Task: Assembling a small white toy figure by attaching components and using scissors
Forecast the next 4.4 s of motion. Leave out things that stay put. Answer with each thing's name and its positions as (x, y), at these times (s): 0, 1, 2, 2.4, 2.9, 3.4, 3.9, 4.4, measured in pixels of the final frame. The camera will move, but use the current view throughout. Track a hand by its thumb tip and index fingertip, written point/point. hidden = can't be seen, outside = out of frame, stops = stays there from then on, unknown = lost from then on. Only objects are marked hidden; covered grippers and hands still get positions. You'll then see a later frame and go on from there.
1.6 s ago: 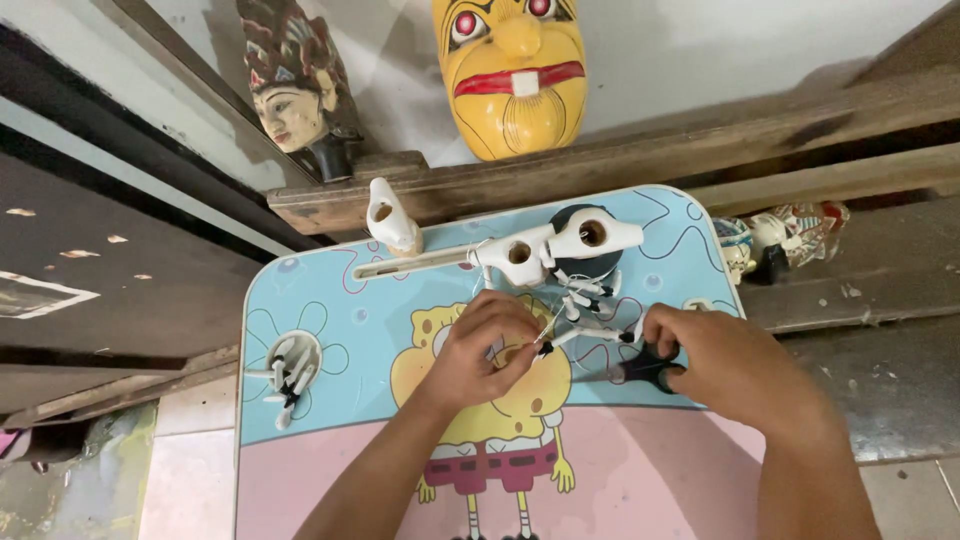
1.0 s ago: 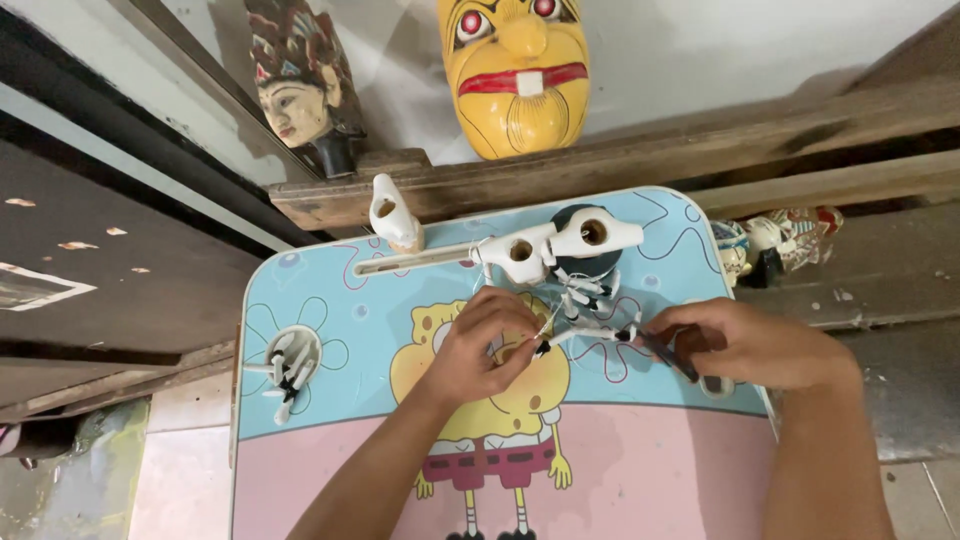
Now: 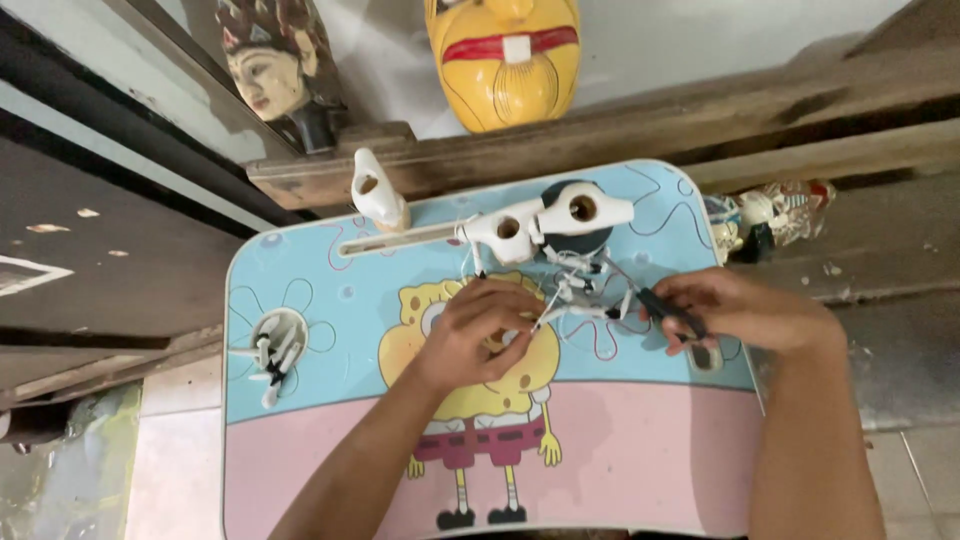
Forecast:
black-handled scissors: (655, 305) (646, 299) (647, 288) (658, 298) (637, 348) (615, 369) (593, 375) (592, 372)
white jointed puppet arm with black band: (570, 310) (568, 311) (570, 308) (573, 310) (569, 309) (564, 310) (561, 313) (551, 316)
white jointed puppet arm with string: (571, 283) (571, 283) (571, 283) (571, 283) (560, 287) (548, 288) (544, 293) (534, 301)
left hand: (535, 329)/(529, 332) (536, 334)/(531, 337) (539, 329)/(534, 332) (537, 327)/(530, 333) (531, 323)/(526, 323) (527, 316)/(522, 312) (527, 315)/(524, 310) (526, 323)/(522, 323)
right hand: (669, 324)/(646, 302) (658, 312)/(634, 313) (660, 301)/(632, 295) (665, 317)/(643, 303) (659, 365)/(641, 349) (654, 381)/(625, 369) (609, 372)/(611, 369) (562, 283)/(539, 269)

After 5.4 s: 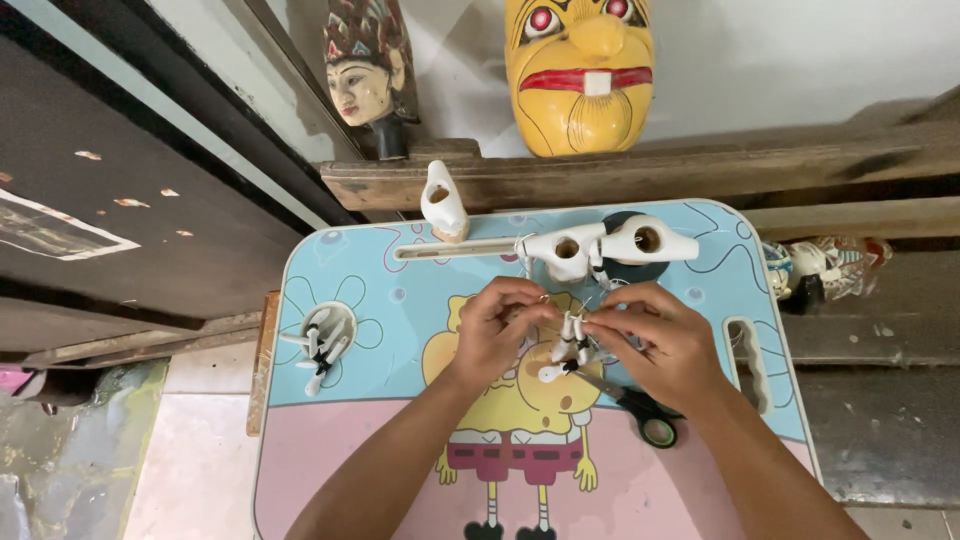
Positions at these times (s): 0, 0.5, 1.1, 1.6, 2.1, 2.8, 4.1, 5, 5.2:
white jointed puppet arm with string: (569, 336) (588, 351) (596, 348) (592, 344) (591, 345) (585, 349) (591, 346) (589, 331) (588, 319)
left hand: (552, 306)/(545, 290) (568, 320)/(550, 310) (565, 317)/(544, 313) (556, 312)/(536, 303) (557, 311)/(540, 306) (561, 327)/(548, 314) (576, 339)/(557, 320) (568, 314)/(557, 298) (571, 321)/(562, 303)
right hand: (595, 319)/(590, 315) (592, 321)/(594, 316) (603, 324)/(603, 311) (597, 328)/(594, 316) (595, 327)/(597, 314) (595, 337)/(592, 331) (609, 322)/(612, 313) (618, 306)/(622, 294) (605, 318)/(597, 303)

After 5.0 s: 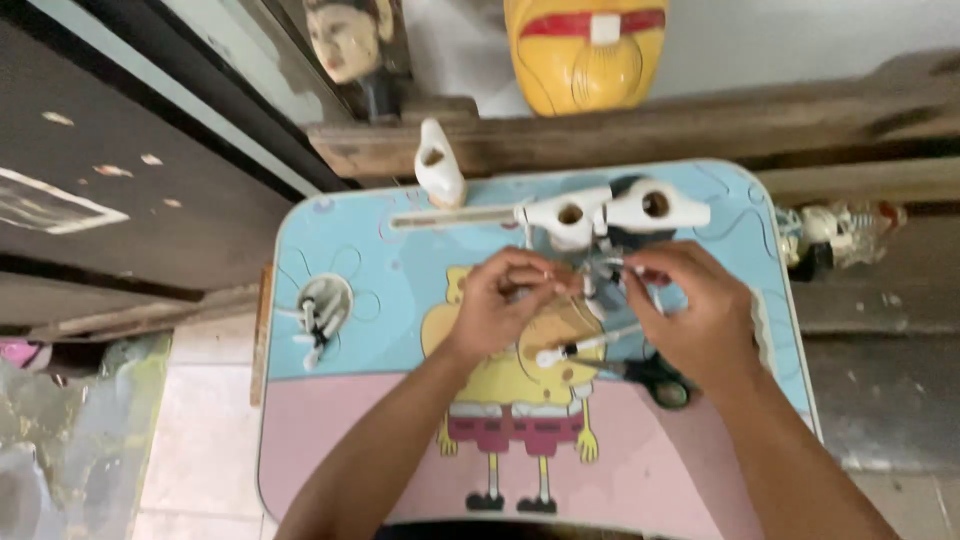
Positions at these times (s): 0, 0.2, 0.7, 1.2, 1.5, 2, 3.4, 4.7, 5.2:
left hand: (570, 282)/(558, 265) (573, 288)/(563, 270) (587, 307)/(571, 283) (583, 321)/(558, 268) (589, 306)/(577, 278) (583, 292)/(576, 290) (575, 288)/(579, 280) stops
right hand: (621, 273)/(626, 261) (608, 286)/(600, 270) (558, 308)/(569, 278) (576, 295)/(586, 265) (574, 299)/(578, 287) (596, 288)/(606, 282) (589, 288)/(590, 287) (612, 283)/(613, 273) (591, 289)/(585, 280)

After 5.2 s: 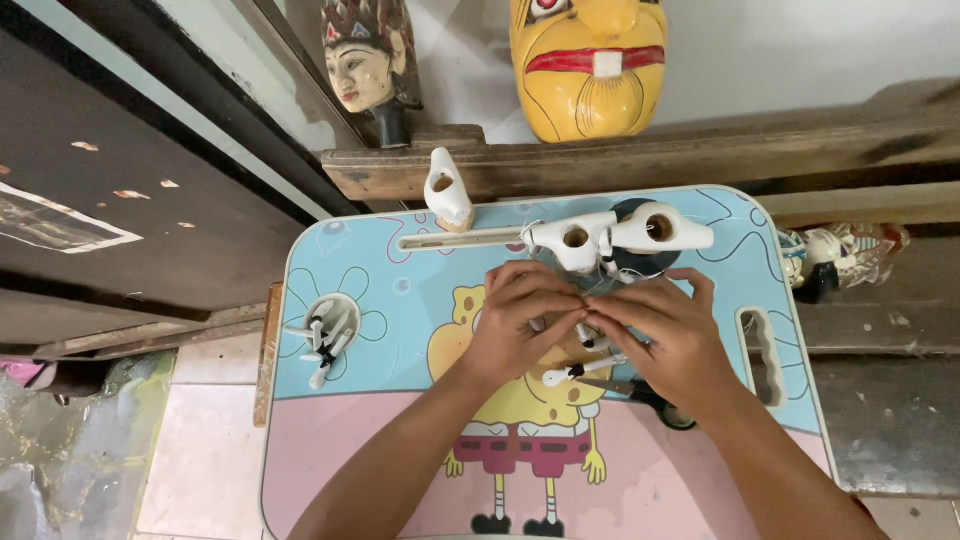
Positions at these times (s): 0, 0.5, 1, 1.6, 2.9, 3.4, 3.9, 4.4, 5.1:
right hand: (598, 312)/(592, 304) (615, 308)/(619, 306) (609, 314)/(607, 312) (591, 312)/(584, 310) (597, 307)/(596, 303) (598, 308)/(588, 309) (597, 313)/(591, 307) (616, 305)/(619, 281) (613, 307)/(605, 310)

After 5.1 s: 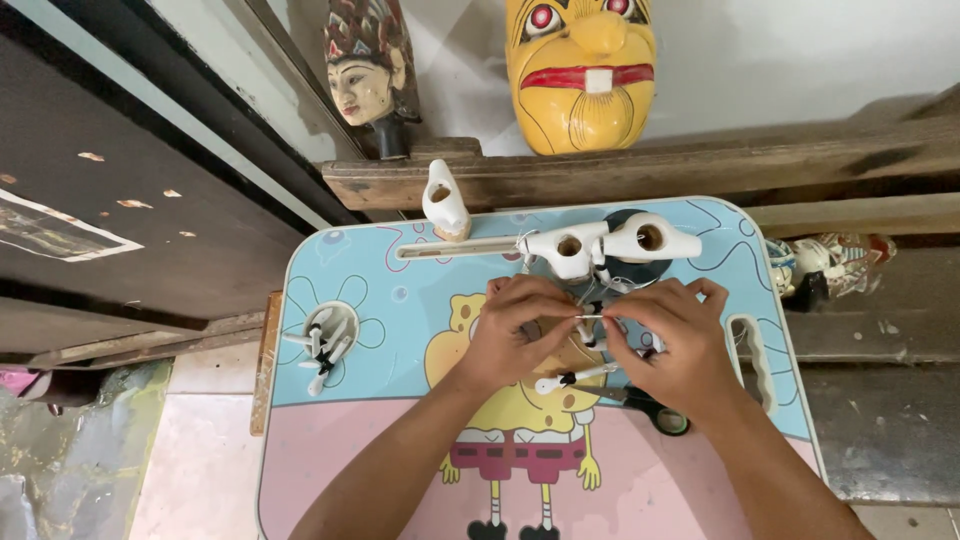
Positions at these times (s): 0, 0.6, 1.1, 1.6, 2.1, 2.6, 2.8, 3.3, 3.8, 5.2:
left hand: (579, 318)/(579, 314) (583, 325)/(576, 324) (579, 326)/(573, 326) (601, 350)/(583, 318) (594, 337)/(588, 335) (585, 343)/(569, 351) (578, 331)/(559, 348) (563, 328)/(552, 336) (582, 332)/(581, 325) (576, 319)/(575, 320)
right hand: (608, 313)/(600, 316) (611, 319)/(604, 318) (612, 319)/(608, 318) (616, 311)/(614, 309) (617, 314)/(614, 311) (611, 318)/(613, 316) (614, 315)/(614, 314) (605, 327)/(608, 323) (596, 334)/(592, 328) (602, 327)/(591, 318)

